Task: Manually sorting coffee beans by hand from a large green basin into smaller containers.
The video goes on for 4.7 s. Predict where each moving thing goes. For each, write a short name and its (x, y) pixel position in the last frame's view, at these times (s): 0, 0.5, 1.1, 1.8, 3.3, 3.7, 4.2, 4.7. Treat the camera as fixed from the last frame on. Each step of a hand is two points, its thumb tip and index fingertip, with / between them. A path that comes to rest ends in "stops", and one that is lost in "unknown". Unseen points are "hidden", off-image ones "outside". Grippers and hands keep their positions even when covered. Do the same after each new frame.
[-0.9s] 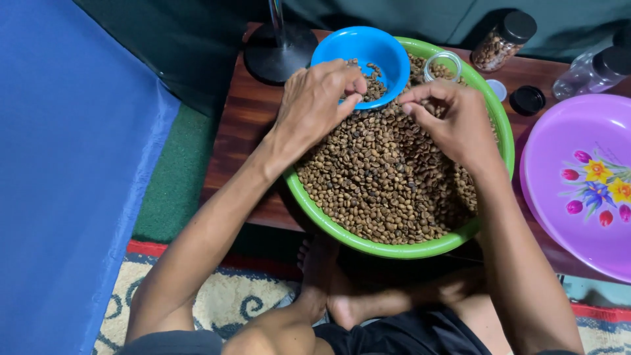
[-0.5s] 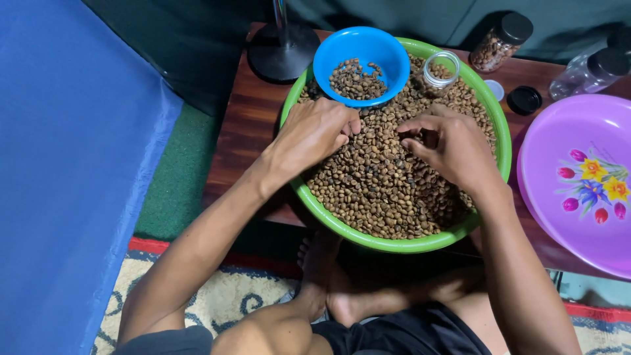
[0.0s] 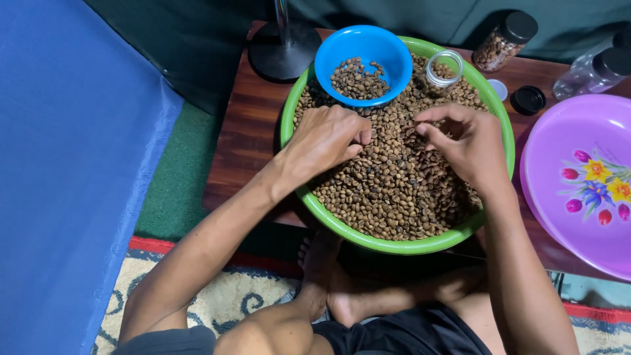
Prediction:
brown coffee bean: (416, 124) (421, 127) (409, 102) (415, 121) (427, 133) (428, 132) (463, 92) (482, 61)
left hand: (353, 149)/(358, 144) (384, 125)/(391, 124) (380, 99)/(396, 83) (366, 124)/(373, 120) (380, 140)/(384, 132) (383, 139)/(384, 132) (423, 82)/(428, 79) (445, 56)/(460, 38)
right hand: (422, 132)/(421, 118) (429, 133)/(427, 117) (410, 107)/(411, 96) (421, 131)/(418, 121) (432, 140)/(433, 125) (430, 139)/(432, 123) (467, 96)/(468, 94) (487, 68)/(484, 59)

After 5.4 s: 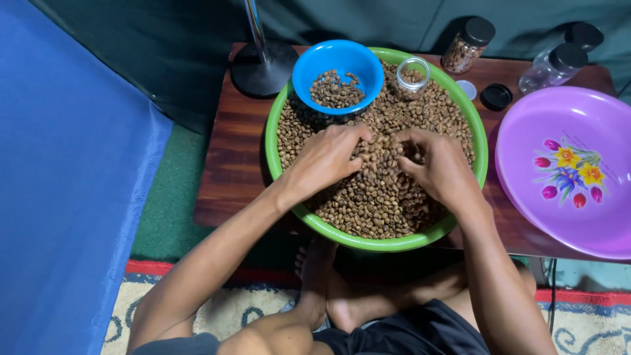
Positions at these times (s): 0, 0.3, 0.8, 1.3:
left hand: (355, 161)/(365, 139) (369, 138)/(376, 124) (359, 207)/(370, 200) (353, 228)/(366, 226)
right hand: (403, 162)/(396, 141) (417, 140)/(415, 120) (410, 207)/(395, 191) (410, 236)/(393, 230)

